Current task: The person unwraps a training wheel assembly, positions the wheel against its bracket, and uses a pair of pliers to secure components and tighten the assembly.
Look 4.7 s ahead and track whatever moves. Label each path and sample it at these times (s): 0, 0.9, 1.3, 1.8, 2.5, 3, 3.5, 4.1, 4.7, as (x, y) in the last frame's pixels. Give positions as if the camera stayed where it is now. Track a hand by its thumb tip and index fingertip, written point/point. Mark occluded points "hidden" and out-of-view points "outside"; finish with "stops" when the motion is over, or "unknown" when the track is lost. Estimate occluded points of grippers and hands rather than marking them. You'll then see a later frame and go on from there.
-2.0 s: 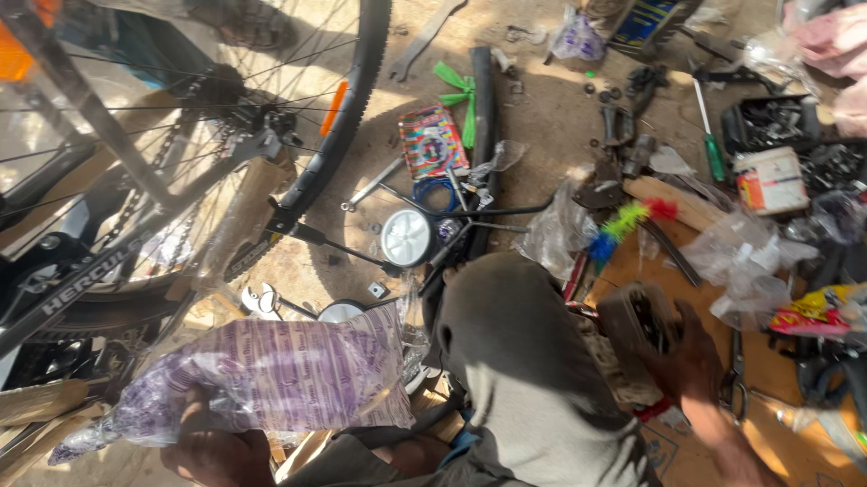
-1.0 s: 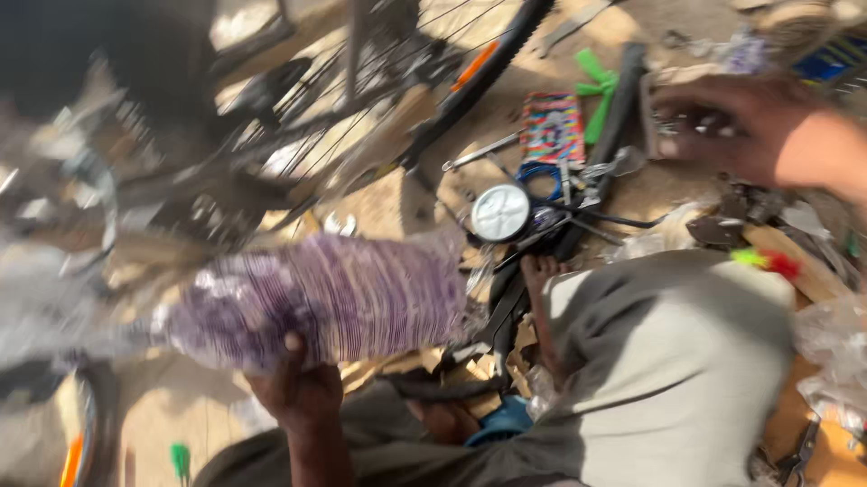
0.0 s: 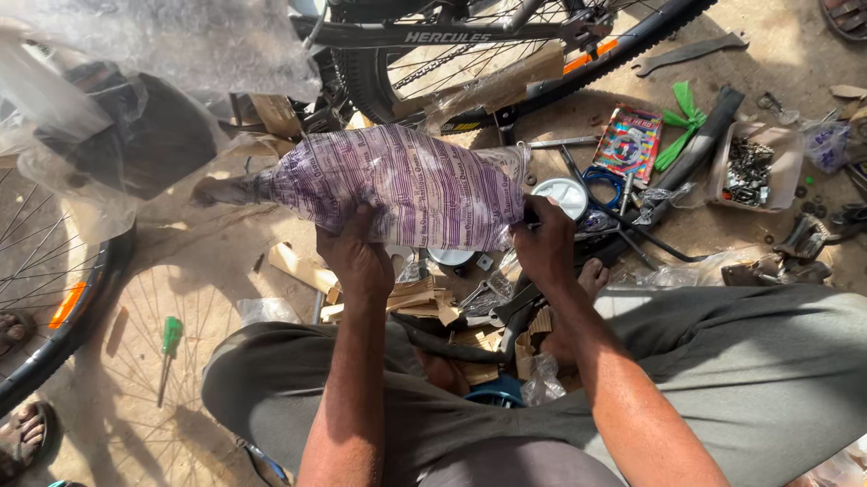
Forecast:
purple printed plastic bag: (393, 189) (416, 187) (404, 207) (434, 233) (477, 261) (491, 244) (391, 263) (329, 282) (385, 224)
left hand: (364, 207)/(344, 191) (385, 204)/(379, 203) (459, 248)/(408, 199) (431, 266)/(424, 266) (517, 309)/(505, 309) (383, 201)/(417, 193) (252, 217)/(292, 205) (148, 241)/(193, 216) (304, 196)/(305, 173)
right hand: (515, 223)/(516, 201) (486, 241)/(498, 219) (439, 291)/(436, 281) (447, 259)/(445, 250) (462, 281)/(459, 265) (462, 266)/(452, 238) (429, 286)/(417, 259) (430, 314)/(418, 293) (491, 282)/(471, 273)

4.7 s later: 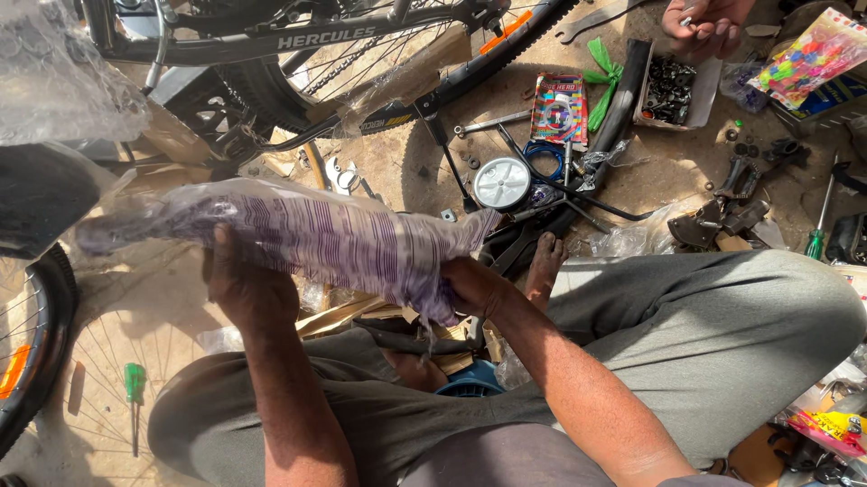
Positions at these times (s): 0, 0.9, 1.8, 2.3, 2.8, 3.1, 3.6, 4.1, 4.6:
purple printed plastic bag: (318, 243) (304, 266) (440, 198) (441, 199) (441, 203) (453, 210) (405, 266) (395, 225) (364, 234)
left hand: (218, 234)/(216, 210) (230, 222)/(240, 215) (439, 184)/(429, 176) (434, 185)/(426, 179) (428, 193)/(422, 187) (431, 193)/(425, 188) (356, 261)/(349, 252) (218, 266)/(228, 226) (271, 290)/(252, 245)
right hand: (443, 277)/(422, 272) (732, 283)/(725, 253) (726, 44)/(737, 35) (703, 39)/(711, 30) outside outside (711, 137)/(706, 128) (621, 184)/(614, 155) (513, 163)/(496, 151)

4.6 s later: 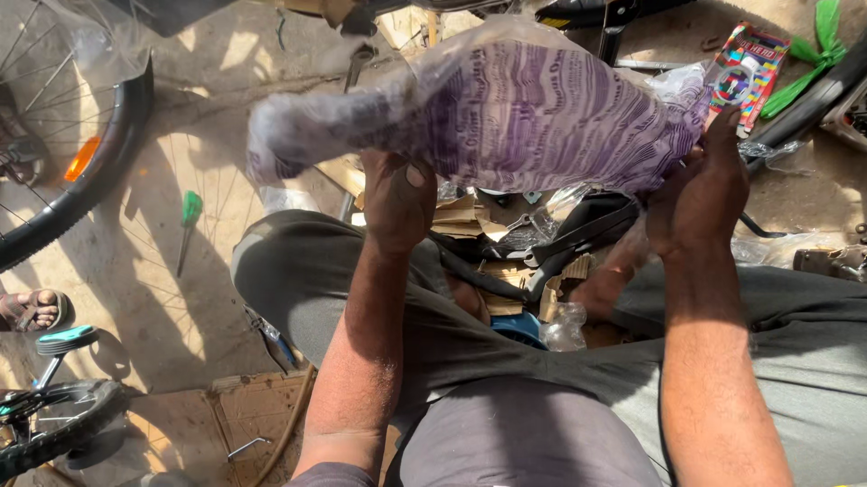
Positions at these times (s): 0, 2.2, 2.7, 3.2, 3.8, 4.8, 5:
purple printed plastic bag: (508, 119) hidden (810, 239) stops
white training wheel with black tyre: (505, 170) (505, 170) (505, 170) (511, 174) (507, 157) (515, 155) (515, 155)
left hand: (408, 127)/(403, 76) (493, 139)/(470, 118) (510, 128)/(495, 119) (534, 200)/(524, 188) (487, 171)/(496, 158) (510, 143)/(500, 136) (511, 142)/(501, 134)

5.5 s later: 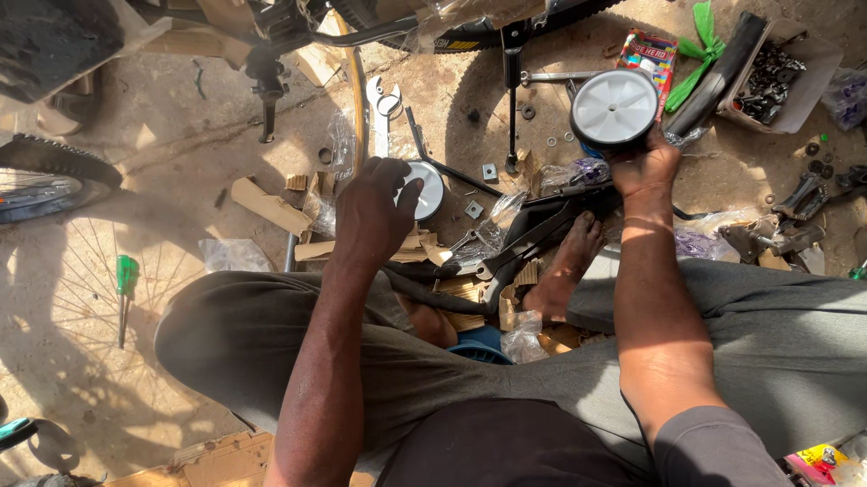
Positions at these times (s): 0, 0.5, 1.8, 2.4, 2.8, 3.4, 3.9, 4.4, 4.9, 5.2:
white training wheel with black tyre: (615, 110) (469, 179) (409, 142) (461, 231) (497, 293) stops
bent black metal bracket: (624, 174) (624, 174) (587, 159) (613, 150) (482, 230) (500, 178) (416, 186) (385, 168) (390, 173) (408, 177)
left hand: (419, 183)/(407, 174) (467, 167)/(464, 157) (422, 160)/(405, 144) (502, 271)/(500, 259) (478, 261)/(492, 200) (453, 214)/(440, 206) (441, 187)/(439, 177) (405, 163)/(409, 146) (428, 158)/(423, 145) (447, 161)/(441, 139)
right hand: (655, 117)/(635, 101) (500, 180)/(487, 164) (578, 161)/(580, 170) (615, 156)/(598, 166) (484, 240)/(484, 228) (559, 172)/(567, 146) (577, 137)/(576, 125) (561, 136)/(561, 131) (562, 81)/(570, 69) (469, 141)/(471, 122)

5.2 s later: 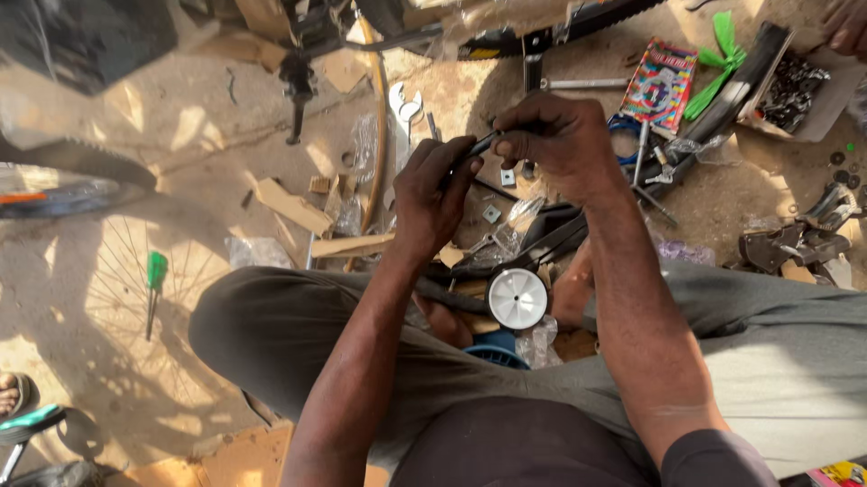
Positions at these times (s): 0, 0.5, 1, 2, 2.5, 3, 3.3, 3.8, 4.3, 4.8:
white training wheel with black tyre: (518, 299) (518, 299) (518, 299) (523, 126) (519, 136) (451, 188) (455, 180) (435, 125) (449, 155) (472, 149)
bent black metal bracket: (440, 173) (453, 175) (434, 149) (450, 171) (458, 182) hidden hidden hidden hidden hidden
left hand: (476, 160)/(471, 138) (481, 166)/(475, 145) (460, 144)/(454, 121) (481, 161)/(471, 142) (493, 170)/(483, 152) (397, 159)/(423, 169) (431, 162)/(433, 164) (408, 117)/(413, 107) (447, 146)/(424, 123) (455, 164)/(448, 134)
right hand: (498, 141)/(500, 121) (480, 159)/(483, 139) (519, 272)/(509, 252) (557, 165)/(558, 124) (537, 185)/(544, 153) (481, 202)/(479, 164) (501, 163)/(494, 108) (576, 161)/(574, 158) (499, 193)/(501, 211) (497, 199)/(501, 207)

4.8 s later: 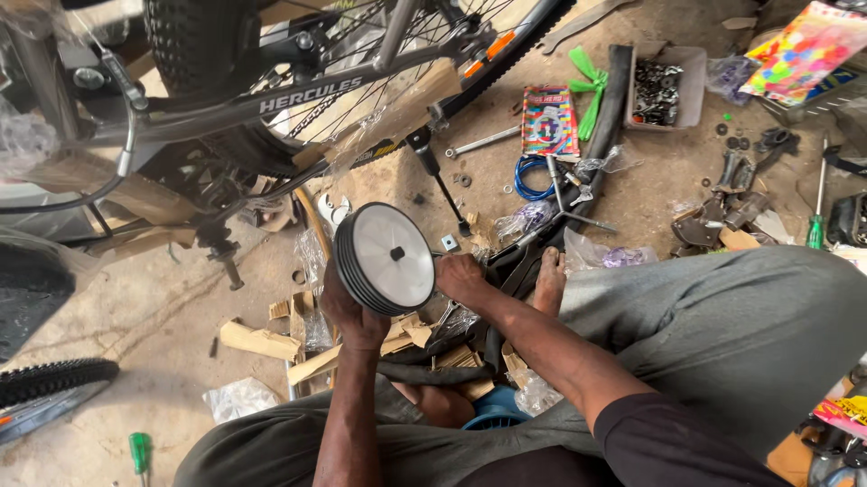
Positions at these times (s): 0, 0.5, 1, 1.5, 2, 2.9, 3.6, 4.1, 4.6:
white training wheel with black tyre: (389, 257) (248, 175) (447, 312) (445, 312) (453, 313) (456, 316) (404, 382) (182, 355) (203, 312)
bent black metal bracket: hidden (295, 343) (392, 438) outside (391, 483) (400, 471) outside (334, 468) (339, 385)
left hand: (372, 285)/(360, 257) (273, 269)/(261, 252) (417, 329)/(429, 326) (440, 349)/(428, 326) (453, 348)/(456, 335) (453, 354)/(456, 346) (378, 402)/(381, 384) (107, 428)/(130, 334) (152, 372)/(171, 297)
right hand: (443, 270)/(450, 274) (495, 214)/(483, 211) (503, 251)/(493, 242) (459, 295)/(447, 288) (463, 300)/(456, 294) (460, 320)/(445, 311) (431, 382)/(409, 375) (547, 201)/(544, 192) (626, 178)/(622, 162)

